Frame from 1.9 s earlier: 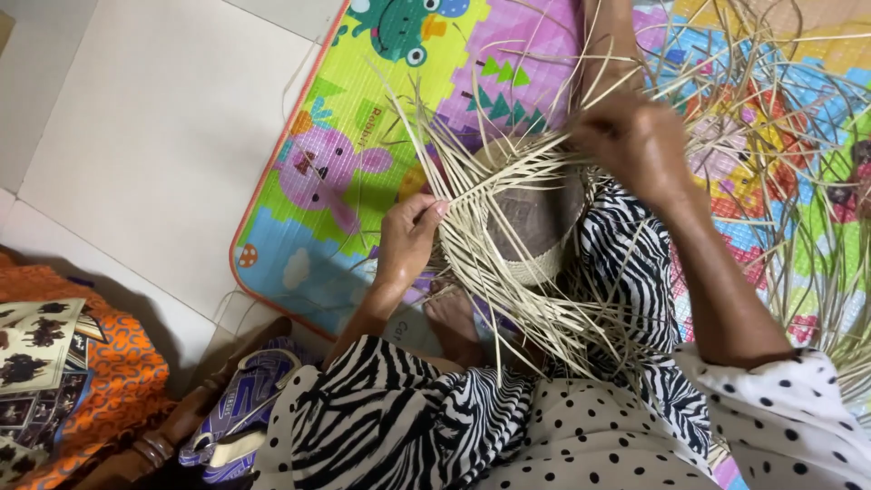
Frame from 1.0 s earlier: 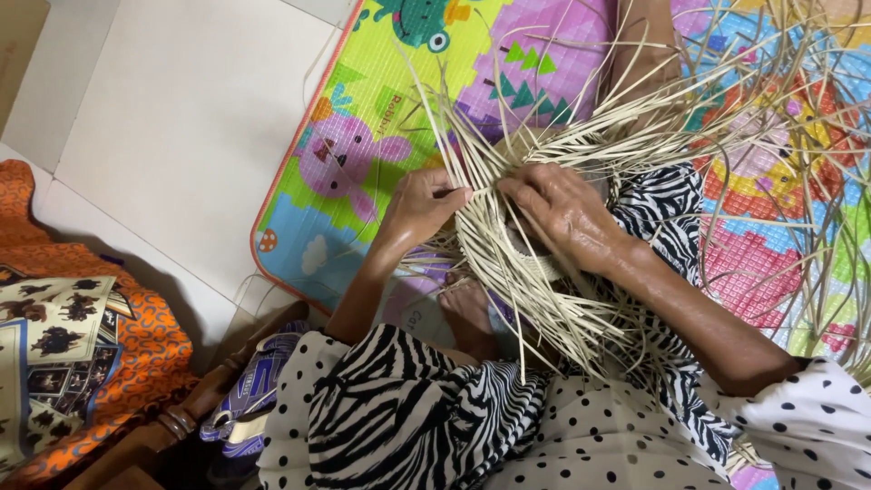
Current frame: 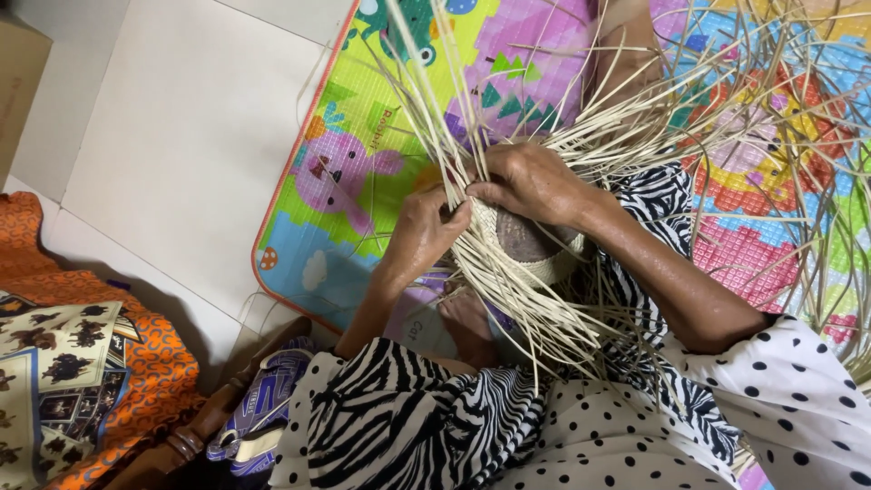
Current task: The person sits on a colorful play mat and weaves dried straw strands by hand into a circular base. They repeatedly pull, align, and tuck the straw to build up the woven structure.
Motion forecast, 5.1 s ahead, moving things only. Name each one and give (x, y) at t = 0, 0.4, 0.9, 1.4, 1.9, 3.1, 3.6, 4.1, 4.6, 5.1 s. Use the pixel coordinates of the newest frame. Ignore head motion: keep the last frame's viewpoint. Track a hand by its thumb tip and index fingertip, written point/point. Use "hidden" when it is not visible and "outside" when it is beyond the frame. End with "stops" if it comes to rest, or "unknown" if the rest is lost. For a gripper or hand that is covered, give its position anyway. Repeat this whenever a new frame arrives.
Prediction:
left hand: (478, 192)/(469, 206) (484, 193)/(470, 212) (477, 196)/(473, 205) (480, 187)/(480, 182) (473, 200)/(475, 213) (487, 188)/(458, 217) (497, 197)/(489, 202) (489, 196)/(480, 210) (496, 186)/(468, 208) (504, 184)/(470, 209)
right hand: (465, 194)/(477, 185) (476, 218)/(482, 214) (471, 197)/(472, 189) (481, 194)/(483, 176) (491, 205)/(484, 202) (503, 217)/(500, 206) (489, 178)/(495, 174) (496, 191)/(493, 176) (507, 210)/(497, 201) (481, 155)/(481, 148)

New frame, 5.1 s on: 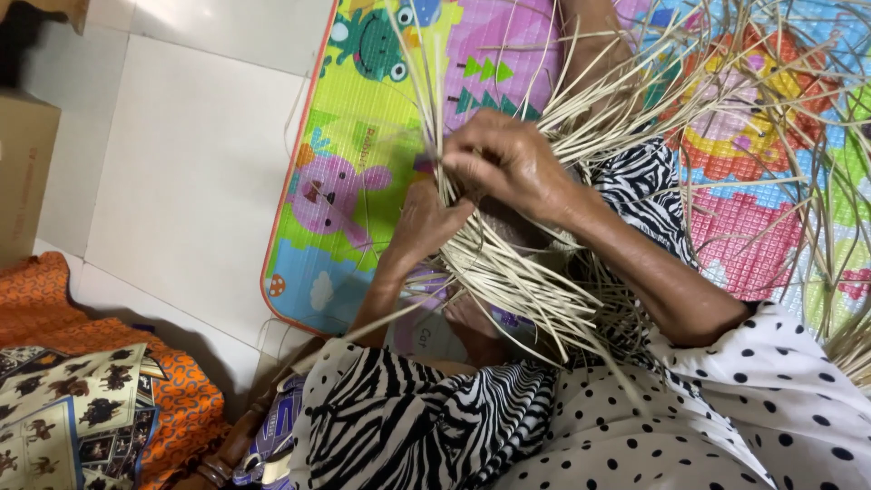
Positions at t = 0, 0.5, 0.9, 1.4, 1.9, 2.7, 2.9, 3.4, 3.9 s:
round woven straw piece on a form: (513, 220) (513, 223) (514, 218) (517, 219) (525, 222) (532, 209) stops
right hand: (445, 165)/(445, 158) (489, 198)/(490, 187) (516, 202)/(515, 178) (498, 244)/(508, 237) (620, 222)/(608, 224) (762, 249)/(746, 239) (776, 251)/(760, 244) (823, 216)/(826, 224) outside

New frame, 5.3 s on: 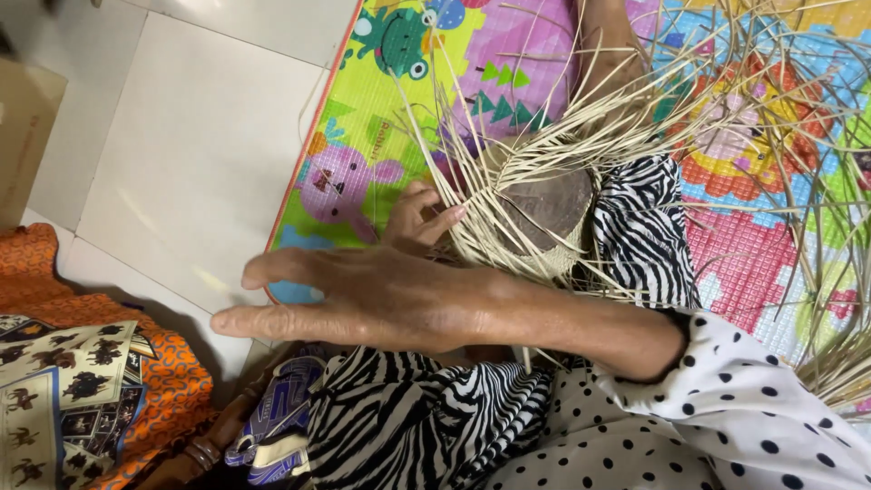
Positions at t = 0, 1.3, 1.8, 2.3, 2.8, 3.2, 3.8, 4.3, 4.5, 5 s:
left hand: (467, 208)/(464, 217) (446, 206)/(446, 194) (448, 214)/(442, 196) (448, 212)/(434, 187) (452, 210)/(450, 198) (451, 206)/(447, 196) (455, 212)/(460, 201) (453, 214)/(453, 209) (451, 210)/(454, 212) (456, 215)/(460, 209)
right hand: (311, 316)/(227, 324) (459, 208)/(454, 200) (447, 225)/(456, 220) (440, 200)/(440, 194) (456, 202)/(455, 189) (453, 210)/(452, 202) (461, 213)/(458, 211) (445, 211)/(452, 201) (460, 231)/(463, 228) (427, 177)/(427, 171)

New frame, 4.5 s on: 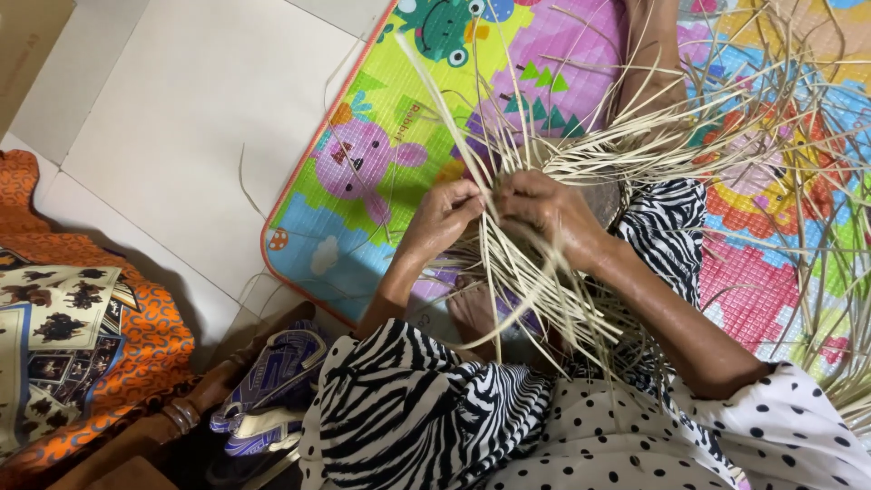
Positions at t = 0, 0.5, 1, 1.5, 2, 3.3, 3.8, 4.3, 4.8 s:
left hand: (487, 203)/(489, 206) (491, 209)/(496, 203) (488, 191)/(496, 191) (503, 215)/(504, 207) (506, 186)/(471, 164) (498, 127)/(468, 154) (525, 183)/(497, 187) (515, 185)/(484, 178) (487, 199)/(463, 201)
right hand: (496, 226)/(499, 223) (476, 165)/(478, 159) (505, 218)/(505, 210) (493, 162)/(496, 151) (510, 217)/(507, 214) (506, 351)/(497, 345) (510, 260)/(513, 262) (662, 335)/(657, 354) (858, 348)/(855, 343)

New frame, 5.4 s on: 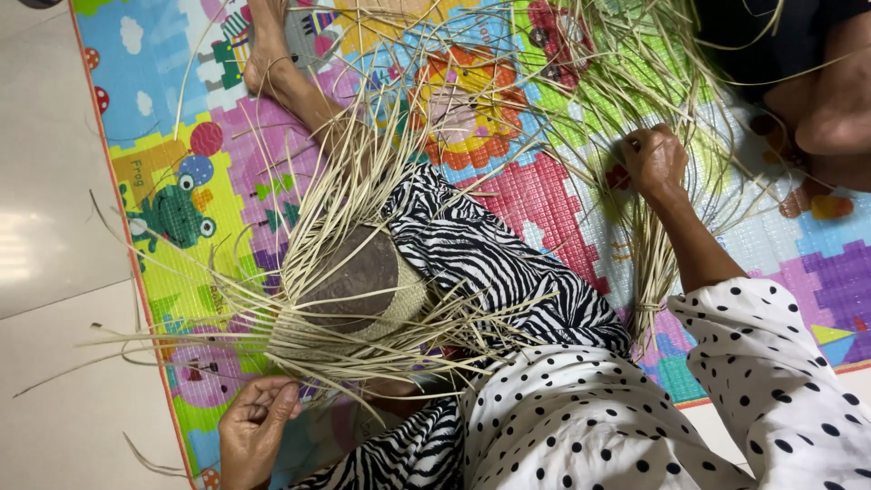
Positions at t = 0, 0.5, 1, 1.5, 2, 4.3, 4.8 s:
long straw strand: hidden hidden hidden hidden (585, 75) (311, 244) (194, 335)
left hand: (289, 390)/(294, 384) (295, 390)/(301, 383) (298, 393)/(303, 386) (305, 389)/(310, 380) (287, 400)/(296, 382) (116, 421)/(125, 385) (180, 355)/(187, 327)
right hand: (624, 142)/(626, 138) (634, 135)/(638, 135) (631, 114)/(627, 111) (644, 121)/(637, 94) (580, 79)/(580, 73) (427, 140)/(451, 148) (193, 342)/(213, 337)

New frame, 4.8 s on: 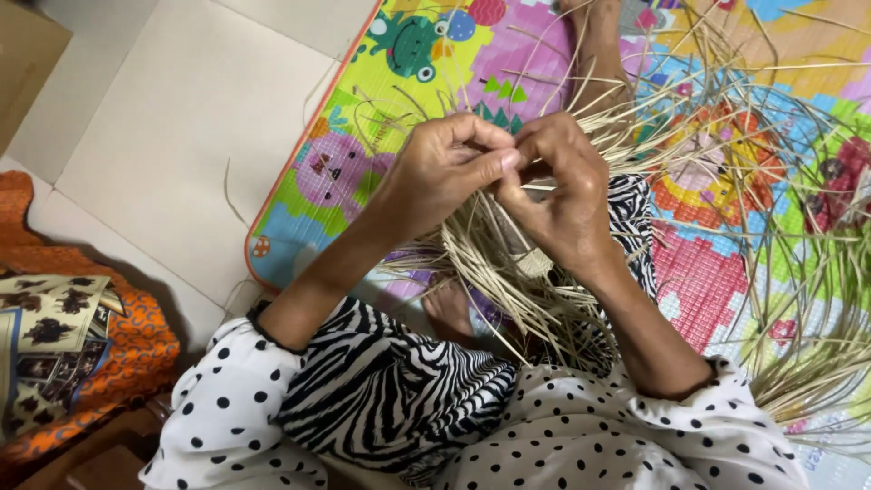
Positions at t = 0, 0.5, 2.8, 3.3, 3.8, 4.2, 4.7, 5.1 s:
long straw strand: (520, 154) (516, 153) (588, 208) (457, 212) (444, 200) (458, 192) (458, 194) (437, 200)
left hand: (515, 159)/(519, 144) (499, 149)/(508, 129) (372, 207)/(375, 220) (446, 216)/(442, 214) (414, 176)/(432, 169) (455, 193)/(462, 170) (451, 207)/(459, 196) (420, 206)/(424, 209)
right hand: (504, 158)/(521, 168) (534, 164)/(495, 171) (867, 214)/outside (468, 220)/(471, 220) (472, 199)/(463, 197) (463, 196)/(460, 191) (470, 195)/(470, 193) (450, 201)/(452, 193)

